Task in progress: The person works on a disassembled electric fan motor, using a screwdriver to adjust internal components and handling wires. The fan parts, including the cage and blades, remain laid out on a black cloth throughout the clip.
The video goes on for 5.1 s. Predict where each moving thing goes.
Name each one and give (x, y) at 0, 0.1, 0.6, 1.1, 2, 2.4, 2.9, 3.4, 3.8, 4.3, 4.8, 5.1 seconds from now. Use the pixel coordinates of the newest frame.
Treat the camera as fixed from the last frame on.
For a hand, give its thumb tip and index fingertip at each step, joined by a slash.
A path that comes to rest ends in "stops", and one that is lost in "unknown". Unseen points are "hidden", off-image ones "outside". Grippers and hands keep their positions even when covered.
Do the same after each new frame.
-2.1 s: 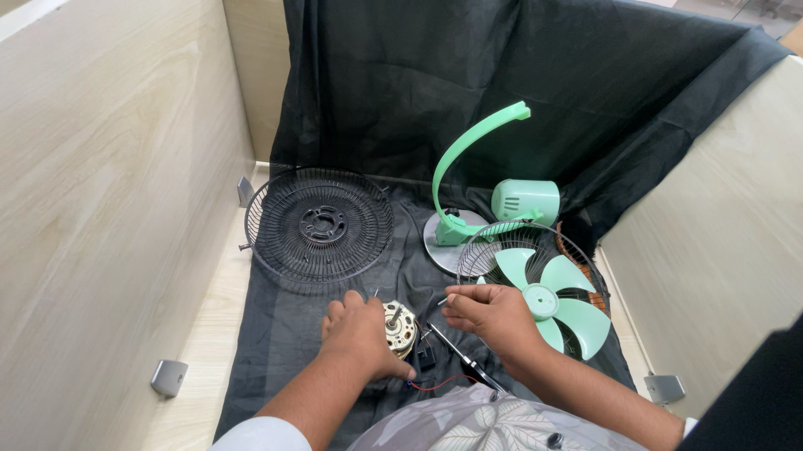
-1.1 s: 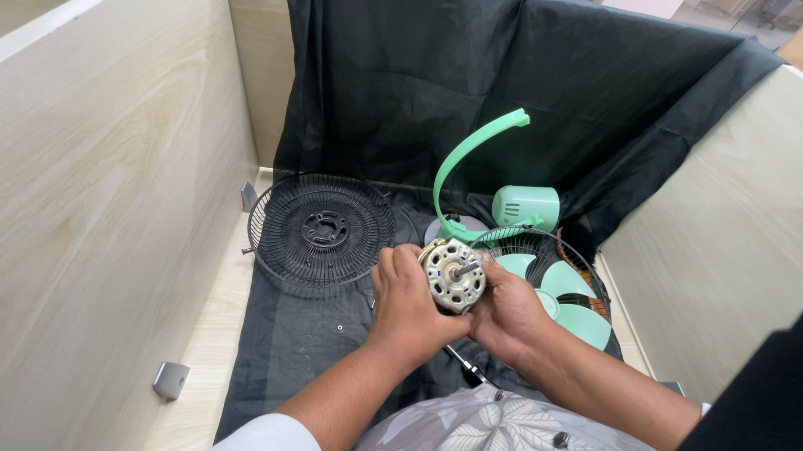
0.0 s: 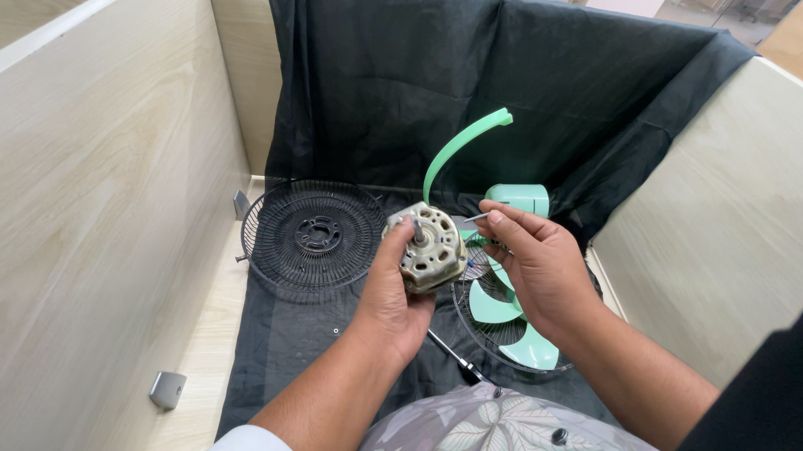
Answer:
metal fan motor with wires: (425, 247) (419, 240) (417, 237) (420, 244) (416, 239) (435, 236) (465, 256) (479, 251) (488, 245) (502, 242) (486, 258) (479, 267)
long silver screw: (476, 217) (477, 215) (464, 235) (460, 244) hidden hidden hidden hidden hidden hidden hidden hidden
left hand: (405, 223)/(423, 219) (391, 217)/(414, 213) (404, 216)/(417, 213) (403, 216)/(421, 218) (373, 209)/(409, 208) (379, 205)/(446, 216) (421, 204)/(452, 241) (513, 248)/(451, 235) (524, 249)/(465, 225) (537, 264)/(465, 221) (430, 212)/(482, 278) (465, 234)/(471, 272)
right hand: (499, 216)/(483, 208) (498, 216)/(483, 208) (484, 226)/(466, 222) (468, 243)/(465, 234) (485, 251)/(486, 240) (472, 264)/(461, 204) (487, 260)/(466, 266) (509, 255)/(486, 274) (519, 246)/(495, 267) (537, 257)/(496, 257) (537, 259)/(492, 251) (524, 258)/(483, 265)

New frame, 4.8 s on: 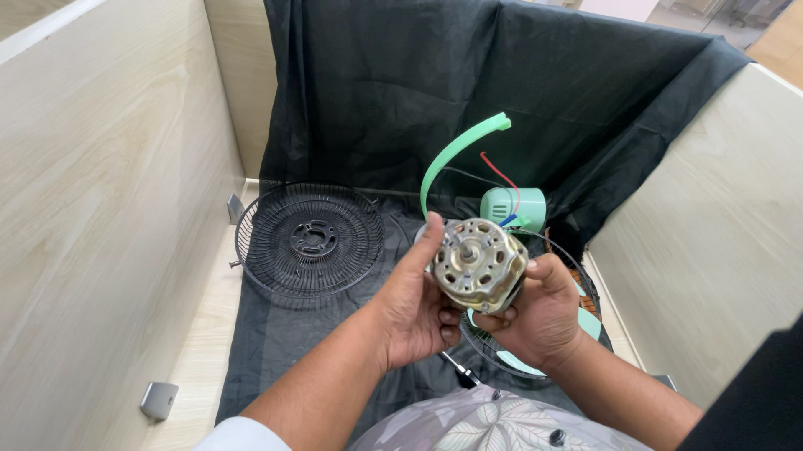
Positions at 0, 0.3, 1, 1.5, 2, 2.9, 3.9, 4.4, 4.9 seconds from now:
metal fan motor with wires: (479, 264) (472, 273) (432, 255) (432, 261) (436, 261) (450, 265) (462, 277) (463, 283) (456, 288)
left hand: (423, 218)/(476, 284) (458, 241)/(464, 278) (429, 236)/(436, 243) (430, 242)/(438, 249) (433, 243)/(440, 251) (446, 249)/(443, 248) (393, 243)/(423, 279) (373, 243)/(385, 237) (406, 212)/(404, 192)
right hand: (530, 264)/(485, 257) (517, 263)/(476, 271) (486, 248)/(474, 228) (478, 240)/(472, 221) (474, 245)/(464, 226) (478, 242)/(431, 255) (499, 249)/(460, 258) (494, 253)/(463, 253) (483, 269)/(463, 241)

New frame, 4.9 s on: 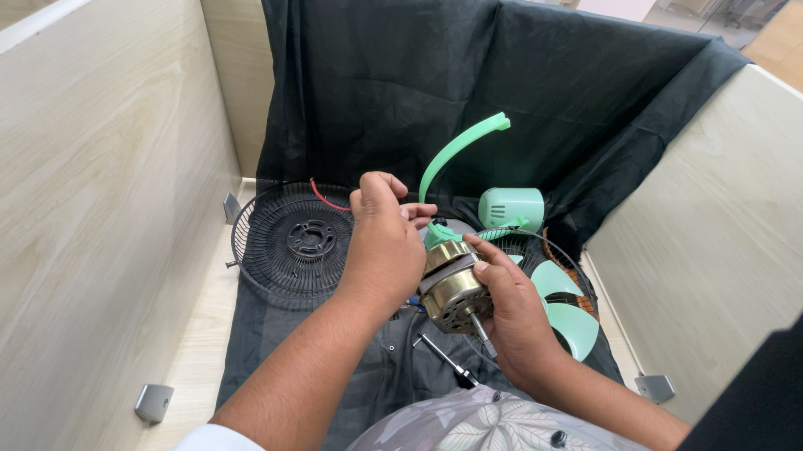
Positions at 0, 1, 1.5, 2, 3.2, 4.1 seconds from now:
metal fan motor with wires: (454, 287) (448, 298) (445, 302) (441, 307) stops
long silver screw: hidden (464, 269) (454, 277) stops
left hand: (404, 211)/(402, 191) (435, 242)/(444, 237) (435, 261)/(432, 246) (439, 268)/(441, 253) (443, 269)/(447, 262) (442, 272)/(449, 266)
right hand: (481, 268)/(461, 240) (471, 273)/(453, 248) (458, 287)/(447, 255) (452, 294)/(442, 259) (457, 293)/(450, 260) (455, 296)/(451, 258)

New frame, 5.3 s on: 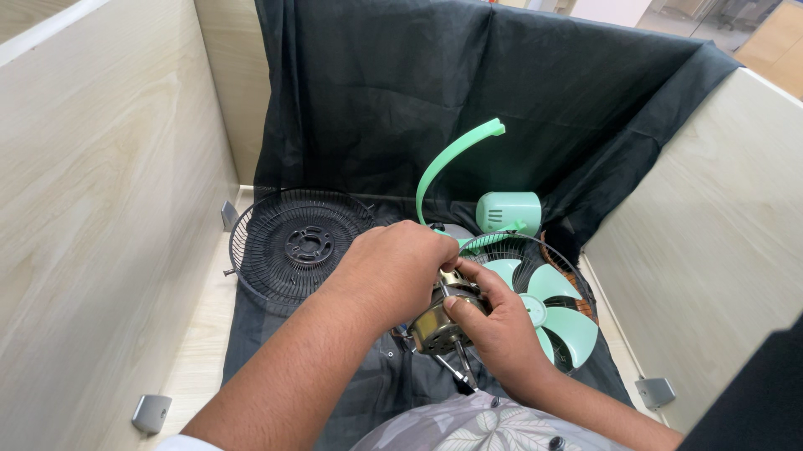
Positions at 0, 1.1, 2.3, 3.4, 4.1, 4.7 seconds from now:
long silver screw: (444, 288) (446, 291) (438, 296) (432, 304) stops
left hand: (426, 279)/(442, 270) (433, 277)/(452, 272) (427, 276)/(427, 274) (426, 292)/(415, 286) (433, 289)/(427, 280) (428, 288)/(421, 285)
right hand: (450, 302)/(447, 267) (451, 305)/(446, 270) (442, 310)/(437, 271) (439, 320)/(433, 276) stops

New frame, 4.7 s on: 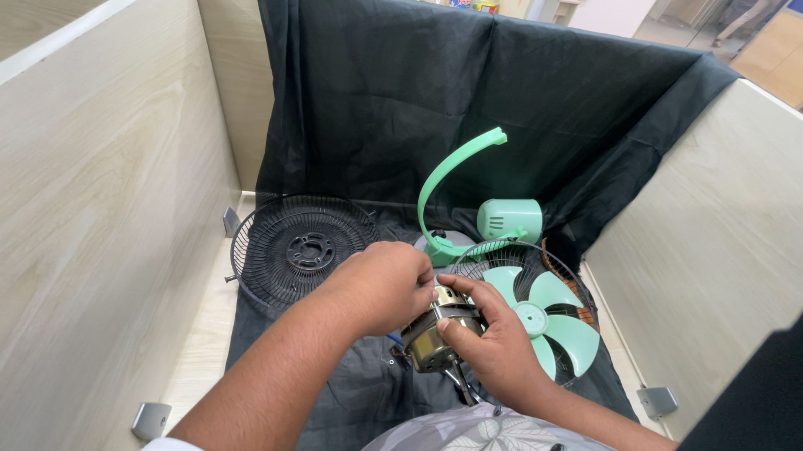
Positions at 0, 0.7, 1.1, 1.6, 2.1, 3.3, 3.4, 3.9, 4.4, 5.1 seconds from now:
metal fan motor with wires: (438, 330) (440, 326) (443, 310) (446, 309) (444, 310) (425, 342) (425, 342) (430, 339) (438, 329) (434, 316)
long silver screw: (437, 309) (443, 307) (453, 297) (454, 297) (454, 298) (433, 321) (433, 321) (436, 317) (446, 308) (443, 303)
left hand: (431, 295)/(424, 291) (435, 291)/(431, 289) (471, 356)/(444, 280) (472, 347)/(444, 282) (473, 352)/(443, 282) (423, 308)/(429, 306) (420, 312)/(426, 309) (425, 311)/(432, 303) (450, 317)/(445, 294) (466, 360)/(436, 276)
right hand: (443, 325)/(439, 281) (447, 321)/(443, 279) (459, 307)/(449, 272) (460, 308)/(451, 272) (459, 310)/(452, 273) (438, 332)/(431, 291) (438, 333)/(429, 294) (440, 327)/(433, 289) (446, 320)/(441, 283) (448, 313)/(437, 279)

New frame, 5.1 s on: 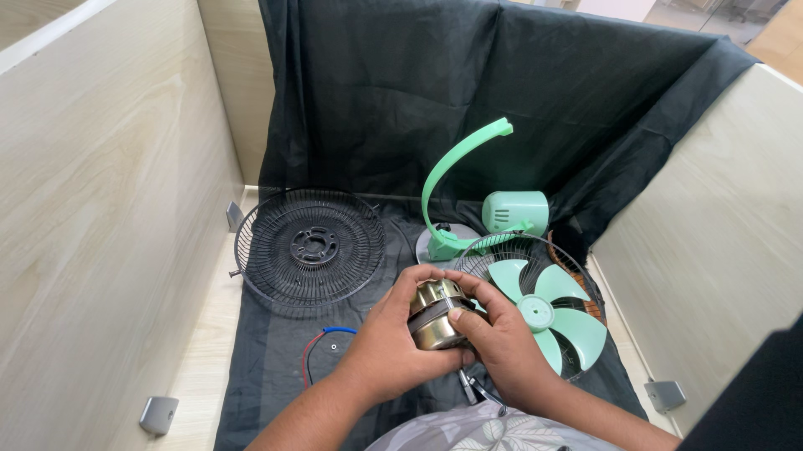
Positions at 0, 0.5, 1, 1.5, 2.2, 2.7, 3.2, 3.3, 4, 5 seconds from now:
metal fan motor with wires: (439, 314) (425, 324) (395, 318) (388, 315) (372, 306) (354, 294) (345, 295) (345, 295) (351, 297) (361, 345)
black-handled screwdriver: (469, 382) (469, 382) (469, 382) (461, 362) (467, 367) (436, 371) hidden hidden (386, 367) (429, 346)
left hand: (471, 360)/(441, 275) (457, 344)/(431, 299) (419, 325)/(385, 294) (411, 318)/(374, 289) (395, 303)/(357, 280) (378, 292)/(335, 271) (372, 301)/(332, 273) (375, 302)/(334, 273) (378, 306)/(342, 276) (383, 349)/(348, 322)
right hand: (453, 311)/(442, 277) (442, 309)/(431, 284) (454, 370)/(460, 334) (466, 386)/(470, 359) (490, 390)/(496, 380) (472, 380)/(474, 361) (451, 346)/(451, 321) (452, 350)/(453, 324) (454, 350)/(457, 322) (465, 386)/(465, 348)

